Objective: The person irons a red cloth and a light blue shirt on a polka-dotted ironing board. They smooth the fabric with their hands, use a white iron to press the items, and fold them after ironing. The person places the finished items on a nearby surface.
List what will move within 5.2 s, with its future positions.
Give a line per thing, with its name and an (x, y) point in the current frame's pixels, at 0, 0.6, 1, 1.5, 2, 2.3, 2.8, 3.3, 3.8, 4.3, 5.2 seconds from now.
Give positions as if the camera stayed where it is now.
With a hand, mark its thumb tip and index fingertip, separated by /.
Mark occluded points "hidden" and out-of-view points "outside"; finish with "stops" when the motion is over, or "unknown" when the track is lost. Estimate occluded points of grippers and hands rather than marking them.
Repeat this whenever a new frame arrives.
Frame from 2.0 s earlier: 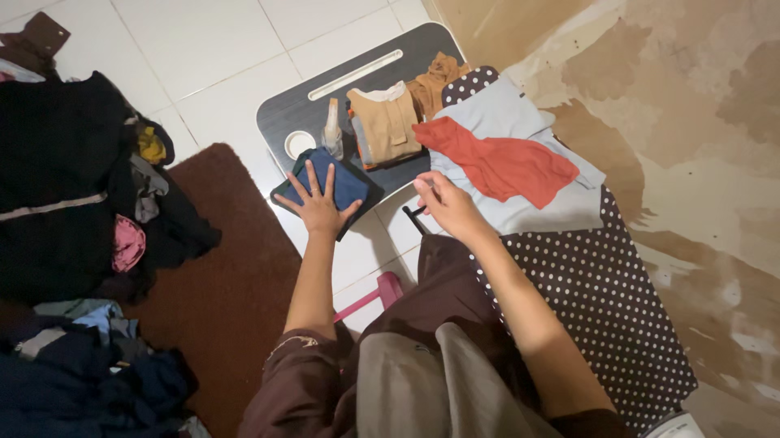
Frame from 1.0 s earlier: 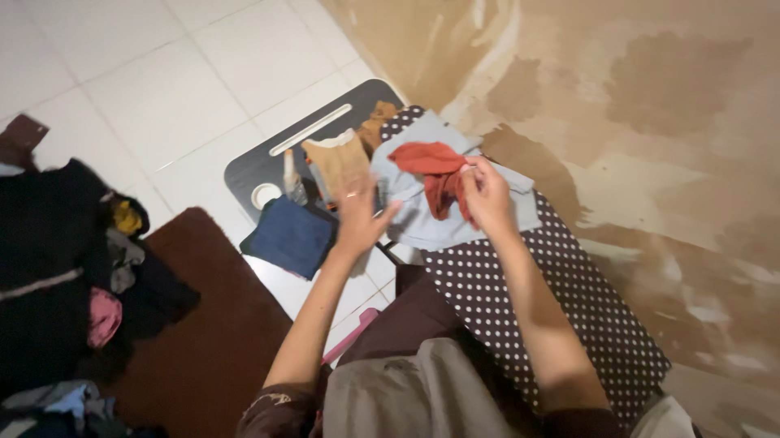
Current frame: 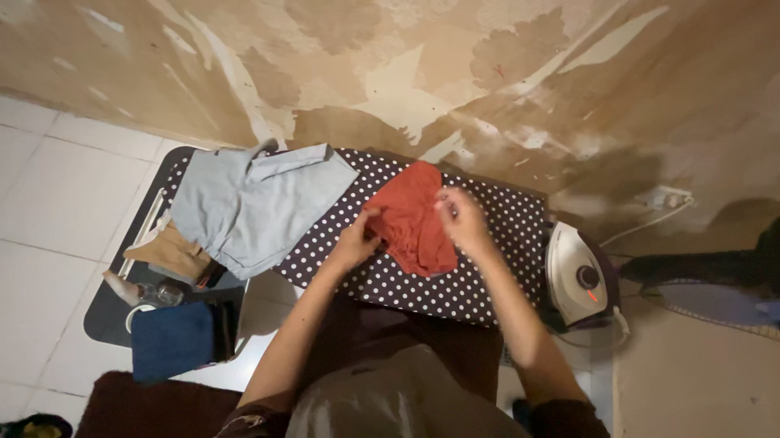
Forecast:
red shorts: (412, 219) (435, 205) (471, 196) (487, 205) (519, 212) (449, 217) (430, 221) (437, 228) (433, 225) (421, 221) (422, 213)
white and purple iron: (580, 276) (580, 276) (580, 276) (580, 276) (580, 276) (580, 276) (580, 276) (580, 276) (584, 278) (485, 250) (444, 266)
left hand: (381, 239)/(379, 214) (390, 183)/(387, 180) (434, 167)/(439, 157) (439, 169)/(437, 164) (485, 223)/(480, 210) (408, 216)/(404, 212) (386, 231)/(380, 230) (398, 219)/(377, 225) (399, 206)/(383, 205) (384, 209)/(377, 207) (380, 213)/(375, 209)
right hand: (438, 205)/(439, 196) (472, 199)/(467, 189) (528, 188)/(527, 175) (566, 200)/(559, 187) (563, 175)/(555, 164) (462, 170)/(443, 143) (459, 261)/(481, 259) (540, 256)/(561, 248) (587, 262)/(603, 258) (482, 242)/(497, 235) (443, 278)/(458, 264)

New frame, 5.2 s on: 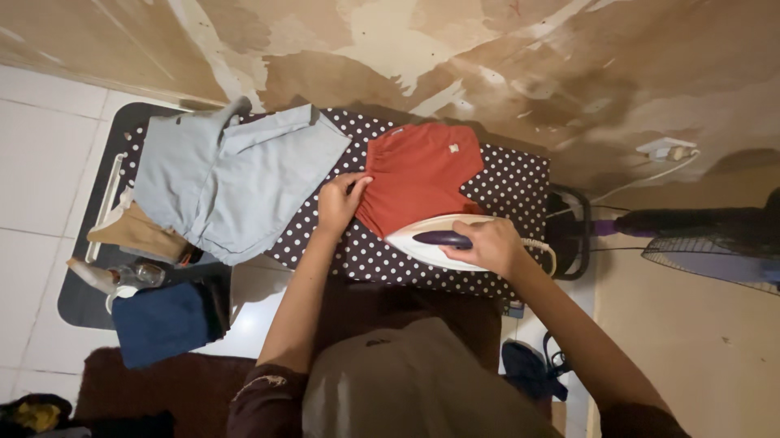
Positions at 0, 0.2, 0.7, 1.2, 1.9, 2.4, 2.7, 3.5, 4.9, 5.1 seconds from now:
red shorts: (417, 178) (414, 177) (415, 184) (418, 178) (421, 178) (424, 186) (416, 185) (392, 178) (390, 221) (391, 220)
white and purple iron: (448, 241) (436, 216) (458, 231) (427, 213) (422, 221) (527, 242) (531, 219) stops
left hand: (370, 179)/(363, 174) (370, 180)/(364, 175) (372, 183)/(363, 177) (366, 182)/(365, 174) (367, 182)/(365, 174) (377, 191)/(363, 171) (364, 194)/(352, 174) (391, 246)/(392, 238) (389, 149)/(383, 143) (389, 156)/(385, 145)
right hand: (444, 249)/(459, 233) (431, 210)/(452, 202) (456, 231)/(472, 220) (423, 213)/(445, 195) (407, 219)/(425, 199) (530, 230)/(551, 229) (533, 200)/(559, 199) (445, 195)/(446, 187) (418, 256)/(456, 210) (422, 250)/(456, 202)

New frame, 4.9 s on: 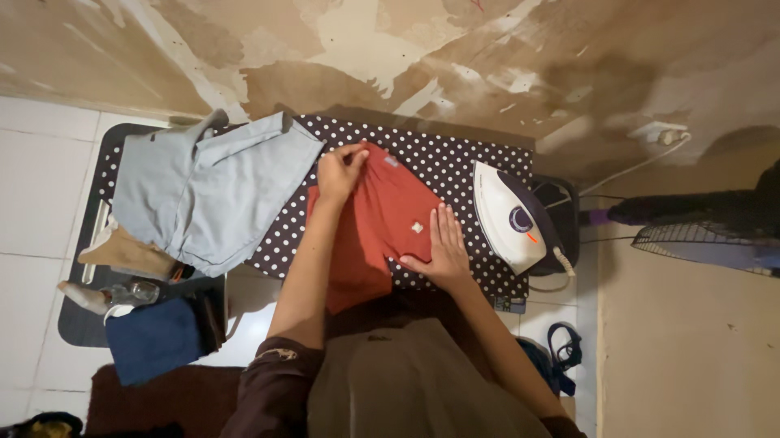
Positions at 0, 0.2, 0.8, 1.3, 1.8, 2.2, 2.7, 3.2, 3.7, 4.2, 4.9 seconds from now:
red shorts: (372, 225) (373, 225) (375, 226) (363, 228) (358, 228) (351, 233) (363, 231) (367, 227) (364, 230) (371, 229) (399, 223)
white and purple iron: (516, 219) (516, 219) (505, 214) (416, 231) (410, 247) (376, 221) (414, 231) (436, 220) (407, 201) (498, 222) (507, 221)
left hand: (367, 153)/(361, 148) (367, 160)/(362, 149) (358, 166)/(356, 159) (357, 165)/(354, 157) (355, 164)/(352, 159) (354, 164)/(351, 160) (354, 166)/(349, 161) (352, 164)/(347, 160) (352, 164)/(348, 160) (352, 165)/(346, 161) (381, 200)/(388, 172)
right hand: (402, 259)/(438, 210) (405, 252)/(437, 203) (499, 194)/(508, 173) (406, 219)/(406, 200) (398, 239)/(393, 217) (364, 209)/(361, 188) (408, 218)/(408, 197) (430, 203)/(431, 184) (402, 188)/(401, 168) (492, 195)/(500, 177) (431, 200)/(439, 187)

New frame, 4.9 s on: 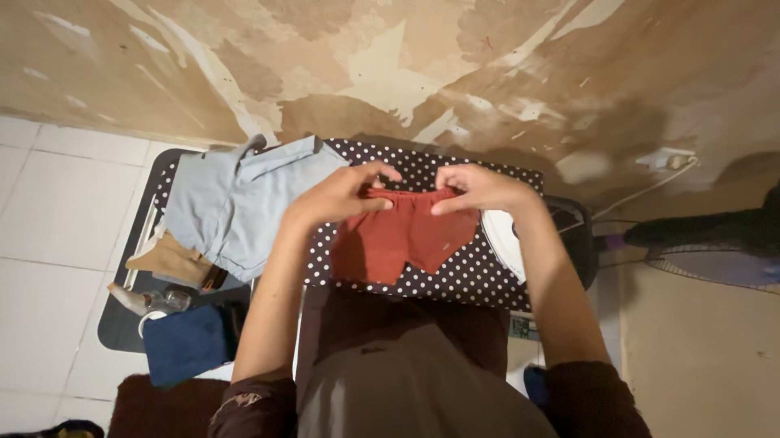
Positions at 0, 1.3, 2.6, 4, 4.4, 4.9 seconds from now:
red shorts: (405, 231) (431, 189) (409, 224) (402, 216) (397, 212) (396, 213)
white and purple iron: (506, 240) (506, 240) (506, 240) (506, 240) (506, 240) (503, 219)
left hand: (388, 208)/(394, 183) (404, 145)/(414, 109) (359, 240)/(366, 230) (376, 203)/(376, 188) (394, 226)/(384, 191) (327, 196)/(323, 200)
right hand: (436, 212)/(443, 200) (458, 204)/(466, 189) (453, 233)/(457, 222) (431, 199)/(431, 192) (393, 232)/(420, 192) (495, 206)/(522, 189)

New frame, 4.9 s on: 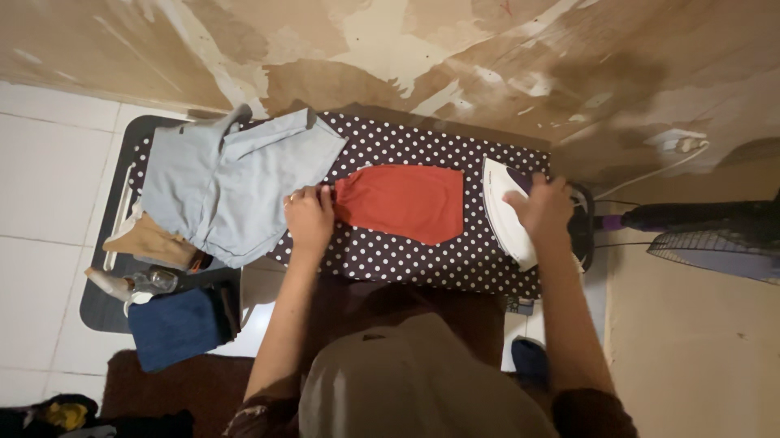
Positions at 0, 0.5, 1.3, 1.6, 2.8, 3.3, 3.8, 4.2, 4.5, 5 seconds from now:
red shorts: (400, 202) (402, 206) (393, 206) (394, 216) (399, 206) (401, 209) (401, 211) (410, 179) (399, 222) (400, 222)
white and purple iron: (514, 212) (472, 202) (410, 225) (410, 199) (436, 227) (522, 223) (533, 224) stops
left hand: (326, 182)/(320, 186) (363, 198)/(343, 193) (336, 190)/(333, 192) (348, 194)/(334, 183) (340, 189)/(337, 186) (357, 194)/(337, 189) (361, 201)/(362, 185) (334, 188)/(350, 183) (324, 231)/(341, 228) (374, 248)/(373, 243)
right hand: (505, 196)/(535, 179) (467, 196)/(483, 176) (407, 236)/(414, 215) (400, 196)/(413, 175) (431, 231)/(440, 210) (517, 203)/(542, 197) (439, 196)/(442, 178) (467, 212)/(472, 203) (455, 268)/(449, 254) (438, 264)/(442, 256)

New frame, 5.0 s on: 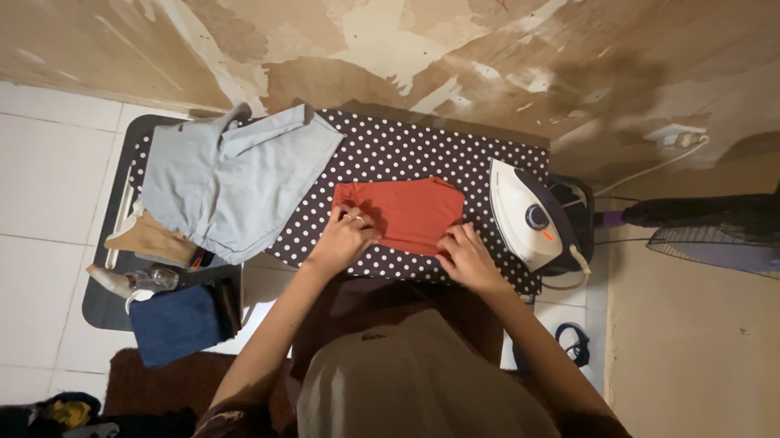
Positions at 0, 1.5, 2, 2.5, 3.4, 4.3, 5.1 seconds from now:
white and purple iron: (530, 215) (521, 212) (415, 231) (440, 238) (435, 217) (413, 211) (519, 226)
left hand: (375, 241)/(374, 237) (360, 201)/(351, 188) (342, 211)/(337, 211) (341, 210)/(337, 212) (337, 211)/(333, 214) (336, 209)/(332, 212) (413, 186)/(409, 167)
right hand: (439, 257)/(444, 249) (512, 190)/(528, 172) (395, 228)/(402, 206) (420, 239)/(423, 215) (418, 211)/(427, 193) (393, 203)/(402, 183) (511, 202)/(529, 193)

